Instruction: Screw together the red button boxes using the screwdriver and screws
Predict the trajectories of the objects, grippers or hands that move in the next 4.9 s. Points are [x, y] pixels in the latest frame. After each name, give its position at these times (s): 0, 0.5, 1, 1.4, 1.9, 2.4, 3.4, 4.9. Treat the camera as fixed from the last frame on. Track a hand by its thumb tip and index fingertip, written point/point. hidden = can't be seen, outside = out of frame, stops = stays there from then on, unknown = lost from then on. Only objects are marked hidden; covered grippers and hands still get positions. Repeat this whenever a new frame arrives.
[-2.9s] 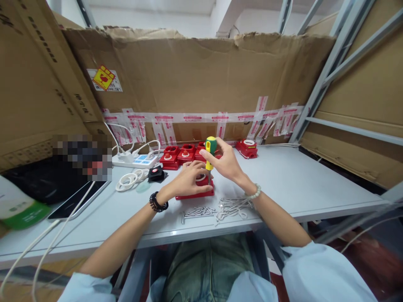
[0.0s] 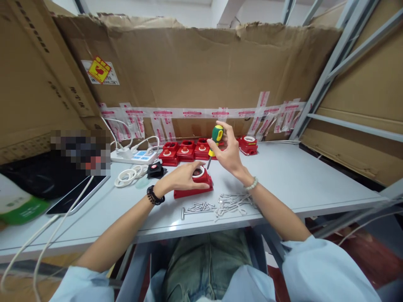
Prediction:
green and yellow screwdriver: [215, 142] [209, 143] [209, 143] [209, 144] [205, 144] stops
right hand: [209, 140]/[215, 123] [205, 143]/[209, 126] [203, 141]/[208, 127] [202, 142]/[207, 128] [201, 144]/[198, 126] [201, 148]/[201, 121] [198, 148]/[200, 136] [199, 148]/[201, 137]

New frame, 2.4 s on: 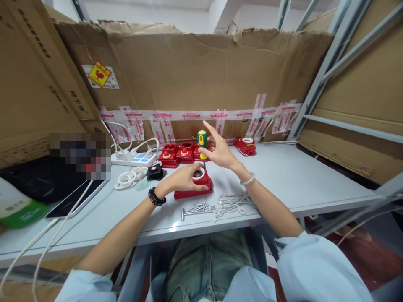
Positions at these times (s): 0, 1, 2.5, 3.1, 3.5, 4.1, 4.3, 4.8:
right hand: [200, 149]/[200, 123] [197, 150]/[199, 138] stops

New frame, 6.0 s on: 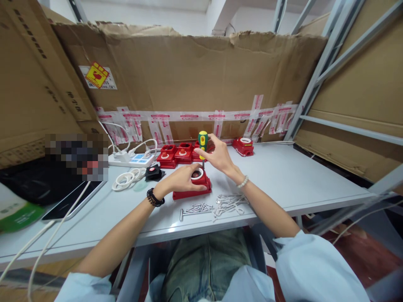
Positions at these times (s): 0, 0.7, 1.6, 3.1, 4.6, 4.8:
green and yellow screwdriver: [203, 146] [205, 145] [206, 144] [202, 143] [217, 133] [225, 128]
left hand: [206, 187]/[204, 170] [208, 163]/[207, 166] [210, 162]/[205, 163] [208, 162]/[202, 163] [207, 163]/[207, 165] [204, 161]/[206, 163]
right hand: [196, 149]/[202, 142] [200, 147]/[201, 136] [197, 149]/[205, 147] [199, 149]/[201, 142] [211, 135]/[216, 135] [217, 130]/[222, 130]

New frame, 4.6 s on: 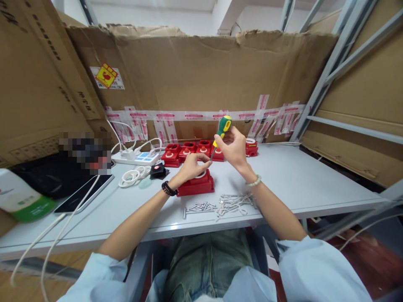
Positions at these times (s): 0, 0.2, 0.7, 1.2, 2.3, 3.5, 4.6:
green and yellow screwdriver: [221, 133] [230, 128] [225, 131] [223, 132] [204, 153] [197, 158] [196, 156]
red button box with white ring: [196, 184] [196, 184] [196, 184] [196, 184] [209, 179] [209, 181] [203, 181]
left hand: [211, 162]/[211, 165] [208, 161]/[210, 162] [206, 203]/[212, 207] [212, 202]/[217, 203] [209, 188]/[203, 176] [209, 188]/[201, 183] [206, 178]/[201, 179]
right hand: [215, 135]/[221, 135] [221, 130]/[227, 130] [217, 134]/[223, 134] [217, 135]/[221, 135] [200, 158]/[199, 135] [192, 166]/[187, 135] [191, 163]/[191, 136]

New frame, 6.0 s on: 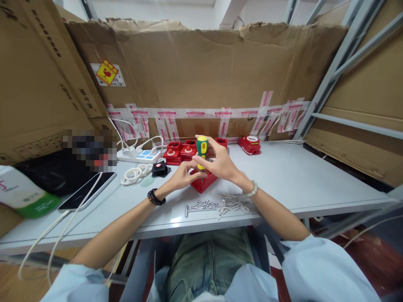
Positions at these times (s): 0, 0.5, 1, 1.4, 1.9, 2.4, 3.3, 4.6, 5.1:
green and yellow screwdriver: [201, 153] [202, 152] [202, 151] [202, 151] [202, 150] [202, 150] [202, 150] [216, 141] [214, 142]
left hand: [208, 174]/[206, 175] [208, 172]/[204, 174] [207, 172]/[203, 174] [207, 172]/[202, 174] [208, 171]/[200, 174] [207, 171]/[202, 170] [205, 180]/[205, 174] [201, 200]/[206, 202] [207, 186]/[205, 170]
right hand: [194, 158]/[194, 138] [194, 157]/[195, 143] [194, 157]/[197, 145] [195, 156]/[197, 147] [194, 157]/[198, 147] [195, 157]/[199, 150] [195, 156]/[200, 151] [208, 144]/[214, 135] [207, 146]/[217, 121]

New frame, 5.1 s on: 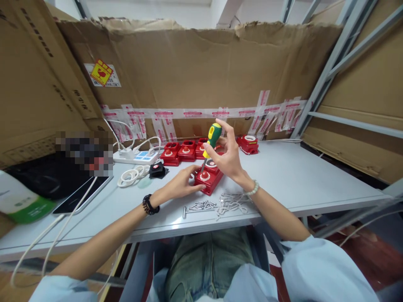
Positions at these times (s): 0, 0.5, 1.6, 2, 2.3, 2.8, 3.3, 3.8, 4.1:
green and yellow screwdriver: [211, 142] [201, 149] [192, 151] stops
left hand: [205, 186]/[203, 170] [210, 185]/[208, 165] [208, 185]/[204, 173] [202, 171]/[201, 173] [202, 173]/[200, 176] [202, 170]/[201, 172] stops
right hand: [204, 146]/[214, 121] [196, 155]/[200, 131] [191, 160]/[186, 134] [191, 159]/[187, 131] [191, 157]/[191, 130] [192, 154]/[192, 129] [191, 156]/[191, 136] [190, 156]/[192, 146] [190, 158]/[191, 145]

